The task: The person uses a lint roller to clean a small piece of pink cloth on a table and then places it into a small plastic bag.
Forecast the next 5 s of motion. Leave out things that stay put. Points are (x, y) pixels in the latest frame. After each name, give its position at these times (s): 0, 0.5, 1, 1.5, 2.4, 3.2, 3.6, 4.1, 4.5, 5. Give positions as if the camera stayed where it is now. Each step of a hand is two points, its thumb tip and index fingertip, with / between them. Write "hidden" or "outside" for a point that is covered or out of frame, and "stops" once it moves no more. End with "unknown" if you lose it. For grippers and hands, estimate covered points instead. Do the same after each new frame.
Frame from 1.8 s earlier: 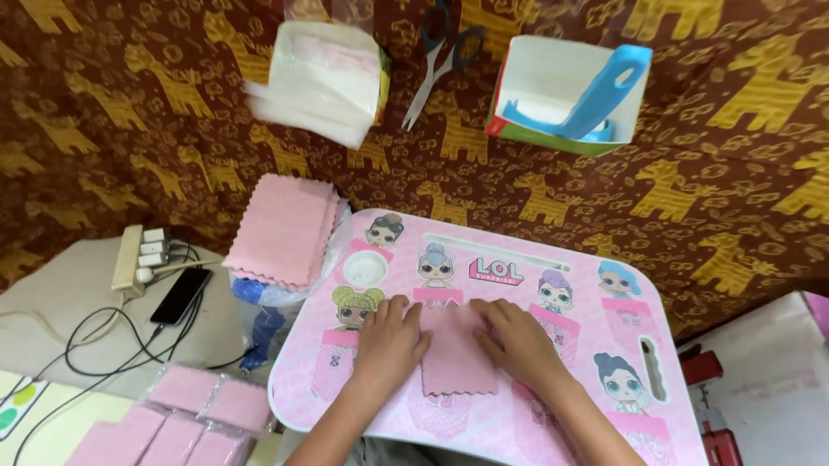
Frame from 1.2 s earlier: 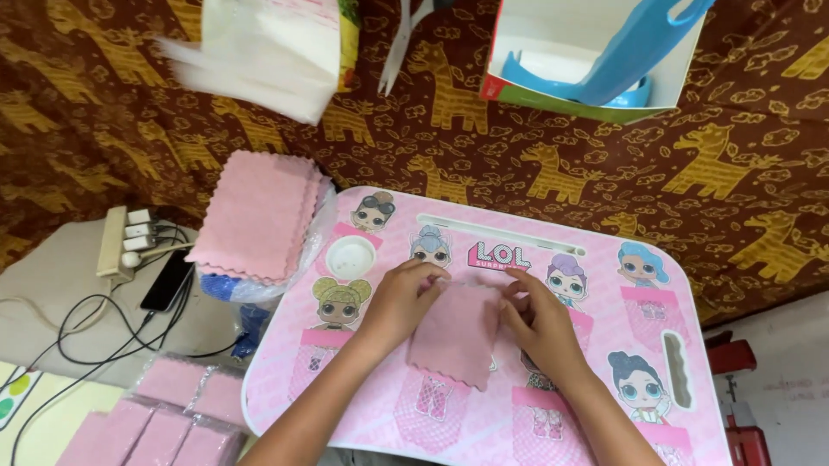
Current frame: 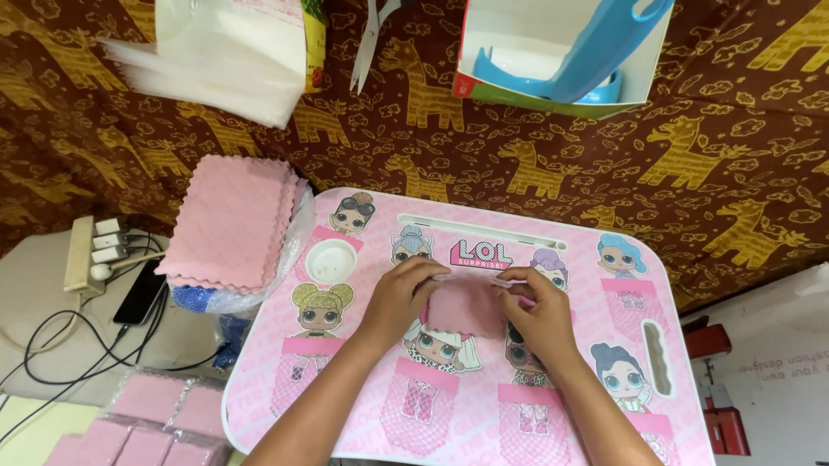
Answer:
small pink cloth with zigzag edges: (464, 306) (466, 302) (468, 305) (466, 306) (456, 311) (450, 328) (446, 328) (444, 329) (441, 330) (436, 334)
blue lint roller: (578, 70) (578, 70) (578, 70) (578, 70) (578, 70) (578, 70) (578, 70) (569, 55) (667, 176) (506, 392)
left hand: (436, 280)/(449, 271) (431, 302)/(442, 297) (432, 317)/(439, 314) (437, 325)/(435, 321) (428, 296)/(422, 284) (430, 299)/(421, 297) (424, 300)/(417, 298) (419, 297)/(413, 298) (420, 297)/(416, 296) (420, 304)/(417, 298)
right hand: (502, 295)/(498, 280) (499, 315)/(494, 302) (498, 326)/(493, 317) (500, 330)/(491, 322) (495, 315)/(485, 295) (518, 288)/(508, 276) (516, 204)/(497, 189) (619, 28)/(600, 16) (675, 266)/(742, 213) (524, 420)/(514, 396)

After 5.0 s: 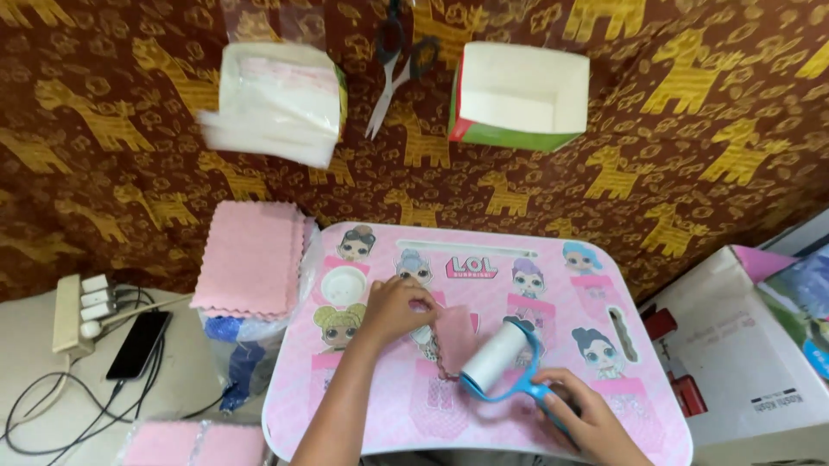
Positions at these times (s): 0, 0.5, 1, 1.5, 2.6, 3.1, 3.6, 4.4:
blue lint roller: (521, 383) (490, 347) (489, 341) (513, 344) (486, 336) (483, 332) (513, 396) (495, 373)
right hand: (547, 397)/(533, 380) (512, 348)/(497, 339) (514, 334)/(499, 331) (536, 335)/(521, 333) (512, 331)/(496, 326) (504, 331)/(488, 325) (534, 418)/(528, 392) (513, 400)/(507, 371)

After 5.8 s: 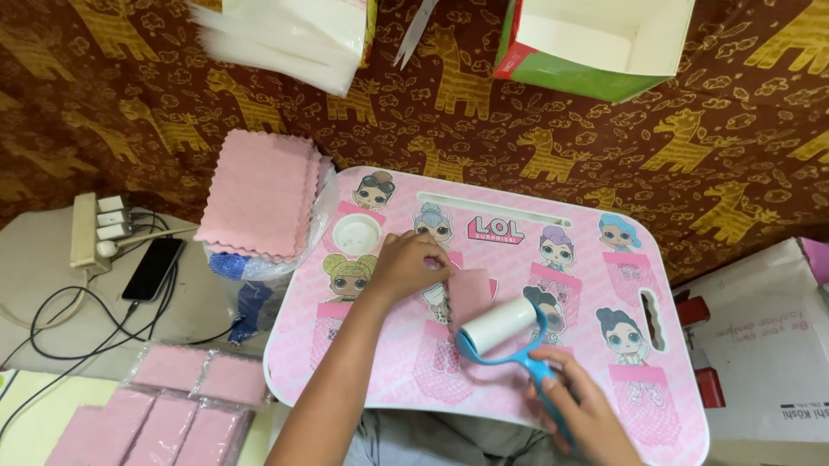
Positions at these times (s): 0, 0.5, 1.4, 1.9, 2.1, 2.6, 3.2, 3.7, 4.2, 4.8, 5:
small pink cloth with zigzag edges: (471, 306) (470, 303) (477, 302) (473, 305) (475, 308) (483, 312) (464, 316) (482, 317) (466, 326) (459, 301) (460, 302)
blue lint roller: (518, 355) (516, 305) (509, 305) (527, 316) (538, 320) (553, 264) (554, 261) (555, 257) (549, 265) (532, 301) (526, 323)
left hand: (450, 272)/(446, 272) (454, 273)/(448, 270) (453, 275)/(449, 272) (456, 274)/(449, 273) (457, 276)/(452, 271) (478, 283)/(487, 280) (453, 295)/(475, 292) (455, 307)/(468, 304) (441, 339)/(451, 326) (443, 275)/(444, 258) (445, 275)/(444, 260)
right hand: (542, 380)/(530, 350) (545, 310)/(522, 301) (538, 310)/(515, 302) (552, 322)/(532, 313) (564, 326)/(545, 314) (584, 272)/(565, 259) (584, 269)/(564, 255) (587, 265)/(567, 251) (580, 276)/(559, 260) (565, 311)/(545, 292) (558, 329)/(535, 314)

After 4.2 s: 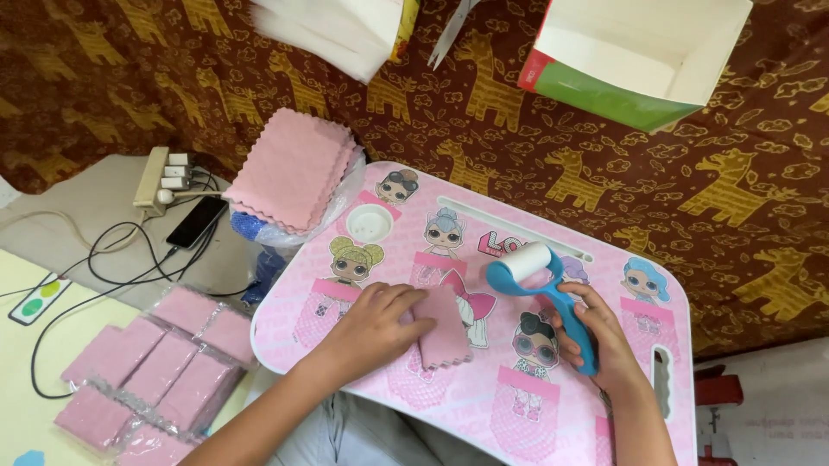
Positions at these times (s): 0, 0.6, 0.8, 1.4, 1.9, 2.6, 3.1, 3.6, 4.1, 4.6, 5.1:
small pink cloth with zigzag edges: (443, 326) (447, 304) (447, 305) (448, 302) (451, 303) (445, 298) (443, 298) (442, 296) (449, 311) (444, 297) (446, 298)
blue lint roller: (548, 289) (523, 322) (509, 342) (487, 358) (478, 342) (467, 322) (473, 332) (500, 335) (454, 294) (483, 343) (475, 363)
left hand: (415, 333)/(427, 322) (436, 274)/(442, 258) (438, 274)/(442, 261) (429, 265)/(435, 256) (426, 261)/(436, 254) (429, 256)/(432, 248) (423, 247)/(430, 247) (428, 267)/(432, 256) (419, 245)/(431, 245) (430, 263)/(431, 252) (434, 267)/(432, 253)
right hand: (577, 306)/(561, 285) (555, 339)/(538, 315) (541, 356)/(521, 334) (520, 393)/(504, 362) (501, 383)/(485, 351) (484, 354)/(476, 326) (491, 362)/(486, 335) (532, 355)/(519, 339) (480, 315)/(466, 298) (501, 374)/(496, 348) (481, 403)/(485, 377)

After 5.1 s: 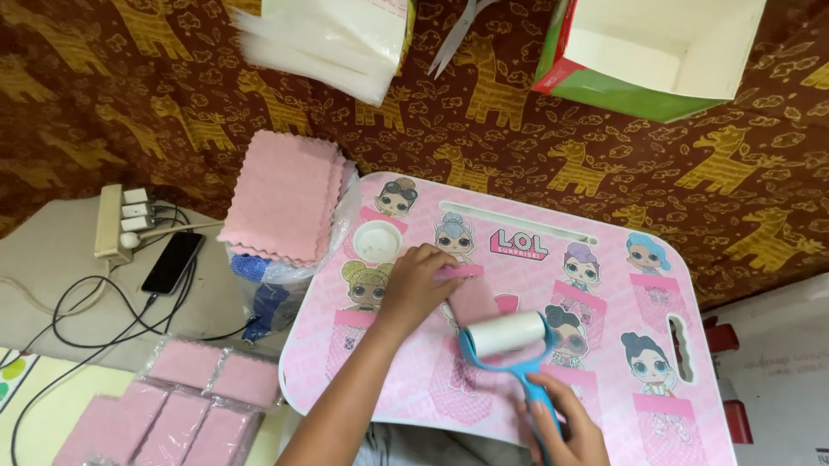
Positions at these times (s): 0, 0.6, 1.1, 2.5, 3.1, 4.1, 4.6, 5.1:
small pink cloth with zigzag edges: (478, 309) (480, 318) (469, 304) (489, 349) (486, 343) (504, 347) stops
blue lint roller: (518, 369) (505, 330) (492, 343) (522, 375) (761, 96) (691, 79) stops
left hand: (460, 281)/(455, 267) (448, 270)/(452, 263) (449, 281)/(452, 263) (477, 308)/(460, 276) (478, 318)/(471, 283) (359, 97)/(373, 82) (365, 83)/(371, 93) (382, 82)/(385, 70)
right hand: (533, 407)/(530, 381) (525, 366)/(515, 340) (512, 376)/(504, 351) (543, 405)/(536, 382) (791, 167)/outside (508, 353)/(508, 320) (505, 357)/(529, 316) (513, 363)/(535, 323)

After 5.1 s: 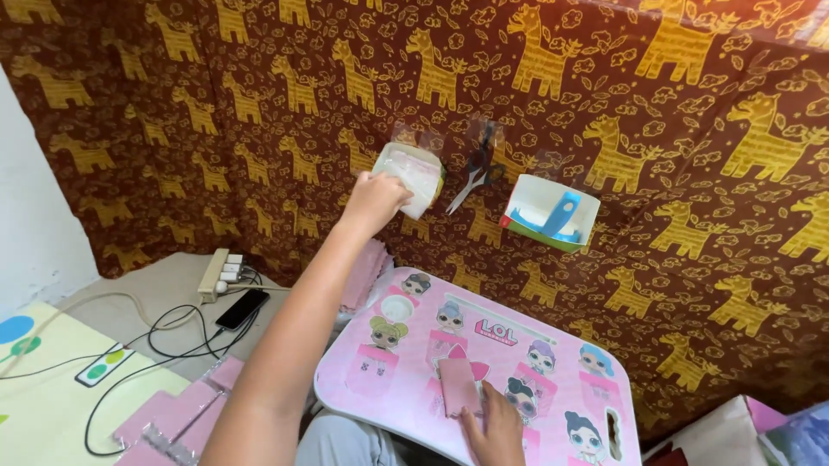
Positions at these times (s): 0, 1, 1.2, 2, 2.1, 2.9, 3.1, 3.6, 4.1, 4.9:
small pink cloth with zigzag edges: (459, 387) (459, 387) (459, 387) (445, 397) (445, 400) (532, 363) (542, 358) (522, 351) (511, 350) (498, 359)
small clear plastic bag: (407, 197) (438, 373) (437, 388) (415, 380) (411, 380) (458, 374) (464, 383) (474, 389) (465, 398) (461, 388)
left hand: (409, 202)/(412, 198) (447, 424)/(461, 411) (449, 457)/(452, 433) (406, 345)/(410, 346) (404, 341)/(408, 343) (458, 336)/(460, 340) (466, 344)/(466, 346) (473, 356)/(472, 353) (475, 363)/(473, 357) (471, 344)/(476, 346)
right hand: (462, 411)/(484, 385) (477, 379)/(472, 361) (482, 377)/(466, 370) (474, 371)/(467, 359) (466, 376)/(457, 362) (555, 351)/(559, 345) (565, 351)/(573, 346) (537, 341)/(544, 336) (530, 339)/(536, 335) (513, 337)/(518, 333)

